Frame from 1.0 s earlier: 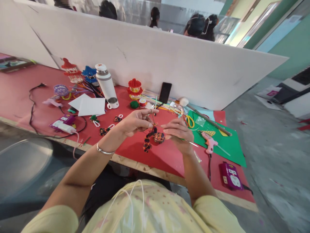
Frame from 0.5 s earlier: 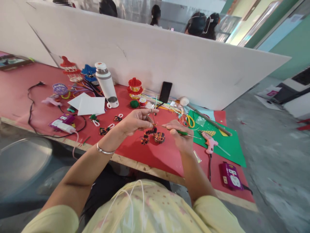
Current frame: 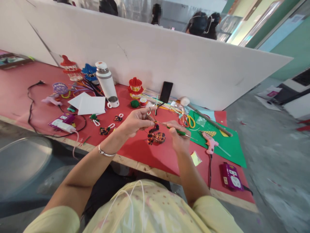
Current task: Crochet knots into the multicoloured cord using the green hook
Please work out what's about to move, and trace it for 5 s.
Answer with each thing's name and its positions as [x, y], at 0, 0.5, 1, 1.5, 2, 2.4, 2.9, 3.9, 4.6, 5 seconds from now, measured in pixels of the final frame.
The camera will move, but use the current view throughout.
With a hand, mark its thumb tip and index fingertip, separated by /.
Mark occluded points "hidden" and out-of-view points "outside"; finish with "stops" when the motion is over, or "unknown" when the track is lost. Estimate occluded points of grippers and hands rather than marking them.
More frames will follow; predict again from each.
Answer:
green crochet hook: [179, 132] [184, 141] [179, 131] [178, 133] [183, 138] [185, 135] [176, 137] hidden [179, 130] [175, 134]
multicoloured crocheted cord: [153, 131] [153, 135] [158, 135] [160, 129] [155, 131] [148, 134] [163, 133] [160, 131] stops
left hand: [155, 124]/[157, 108] [155, 126]/[160, 112] [161, 128]/[163, 112] [161, 122]/[161, 111] [157, 125]/[160, 113] [155, 127]/[160, 118] [165, 127]/[164, 115] [164, 124]/[163, 116] [162, 128]/[165, 118] [164, 123]/[163, 114]
right hand: [170, 128]/[167, 126] [165, 136]/[165, 132] [172, 129]/[167, 127] [169, 129]/[169, 124] [166, 134]/[167, 129] [171, 136]/[168, 132] [167, 129]/[167, 125] [165, 130]/[165, 126] [172, 126]/[168, 125] [166, 126]/[165, 123]

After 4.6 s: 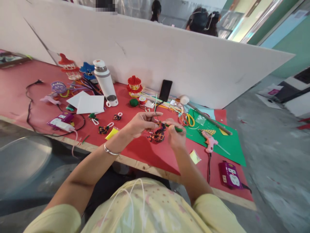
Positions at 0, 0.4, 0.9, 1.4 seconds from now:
multicoloured crocheted cord: [158, 131] [157, 131] [153, 125] [157, 129]
left hand: [159, 127]/[163, 116] [162, 122]/[161, 112] [160, 114]/[161, 110] [161, 118]/[160, 107]

